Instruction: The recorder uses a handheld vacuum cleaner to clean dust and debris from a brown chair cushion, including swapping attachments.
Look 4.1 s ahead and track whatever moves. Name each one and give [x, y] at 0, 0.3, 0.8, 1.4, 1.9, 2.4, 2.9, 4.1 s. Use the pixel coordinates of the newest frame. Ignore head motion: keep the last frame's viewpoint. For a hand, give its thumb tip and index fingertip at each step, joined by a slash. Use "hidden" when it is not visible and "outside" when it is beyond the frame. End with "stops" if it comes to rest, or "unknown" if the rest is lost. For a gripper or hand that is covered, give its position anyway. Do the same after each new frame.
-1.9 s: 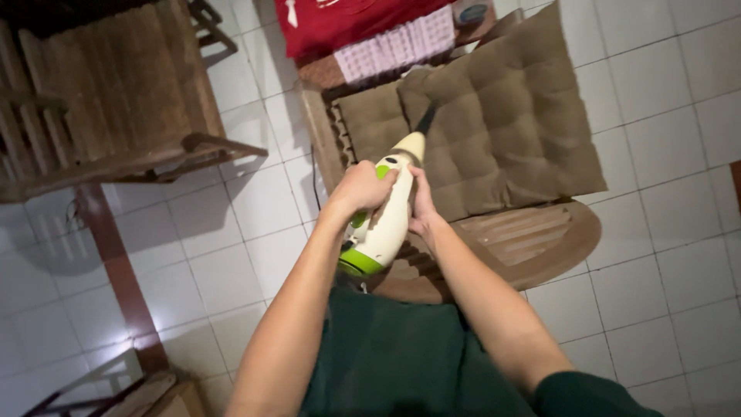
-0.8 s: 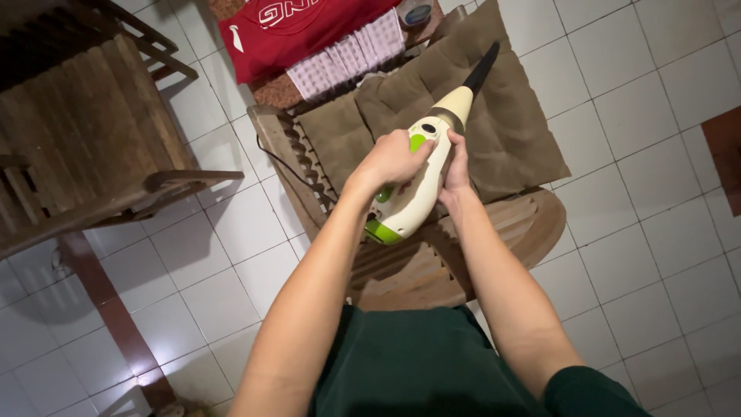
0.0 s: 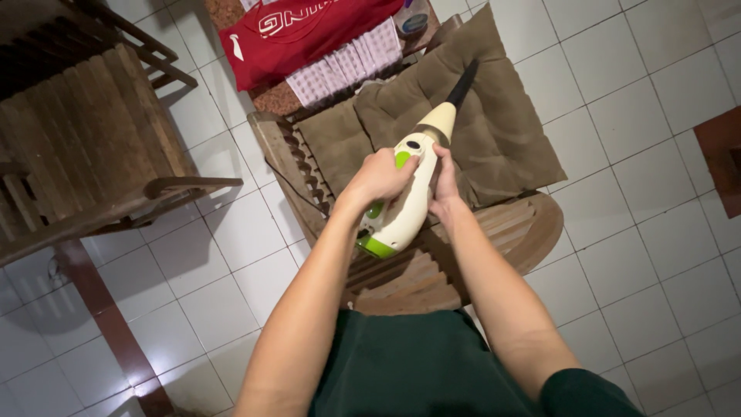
white and green handheld vacuum cleaner: [408, 181] [399, 191] [390, 197] [378, 204] [374, 205] [366, 208] [355, 215] [323, 238]
left hand: [418, 158]/[398, 165] [406, 165]/[390, 179] [397, 169]/[382, 183] [382, 176]/[365, 190] [379, 177]/[364, 195] [371, 182]/[355, 196] [361, 189]/[346, 202] [330, 211]/[318, 222]
right hand: [437, 145]/[409, 147] [426, 152]/[398, 156] [415, 157]/[387, 164] [398, 166]/[373, 176] [394, 167]/[371, 176] [388, 172]/[363, 179] [375, 177]/[351, 189] [348, 199]/[326, 205]

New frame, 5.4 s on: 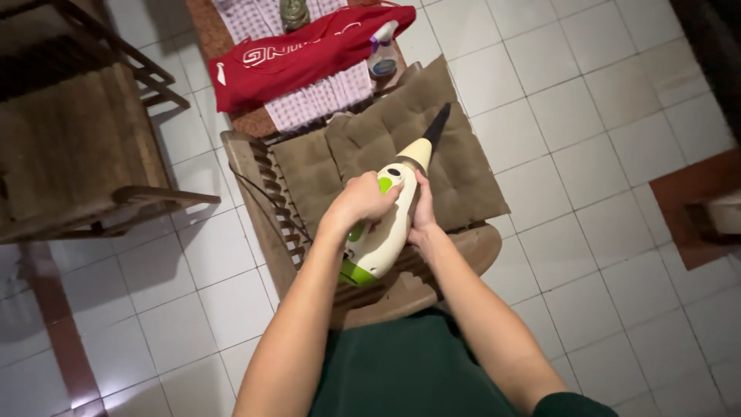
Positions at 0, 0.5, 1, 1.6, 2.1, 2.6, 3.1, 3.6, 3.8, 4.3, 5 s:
white and green handheld vacuum cleaner: [389, 208] [363, 216] [351, 220] [360, 200] [381, 215] [392, 220] [384, 223] [379, 225] [375, 226] [368, 229] [357, 234]
left hand: [401, 188]/[376, 191] [368, 216]/[359, 201] [331, 237]/[340, 220] [322, 190]/[319, 201] [356, 191]/[347, 189] [353, 203]/[347, 190] [345, 203]/[340, 195] [339, 207]/[335, 199] [334, 209]/[332, 202] [329, 212]/[327, 205] [317, 218]/[313, 213]
right hand: [418, 170]/[383, 177] [468, 131]/[454, 145] [455, 122]/[461, 137] [434, 155]/[390, 156] [417, 174]/[389, 179] [414, 169]/[393, 182] [406, 174]/[385, 187] [399, 174]/[379, 190] [394, 176]/[375, 192] [385, 179]/[369, 195] [372, 184]/[356, 201]

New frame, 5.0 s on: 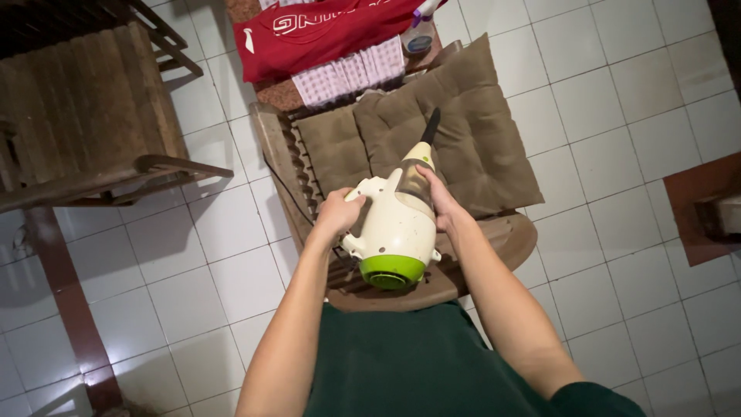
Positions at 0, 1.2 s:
white and green handheld vacuum cleaner: [399, 215] [385, 223]
left hand: [363, 197]/[355, 191] [350, 204]/[344, 203]
right hand: [417, 165]/[397, 181] [400, 173]/[378, 191]

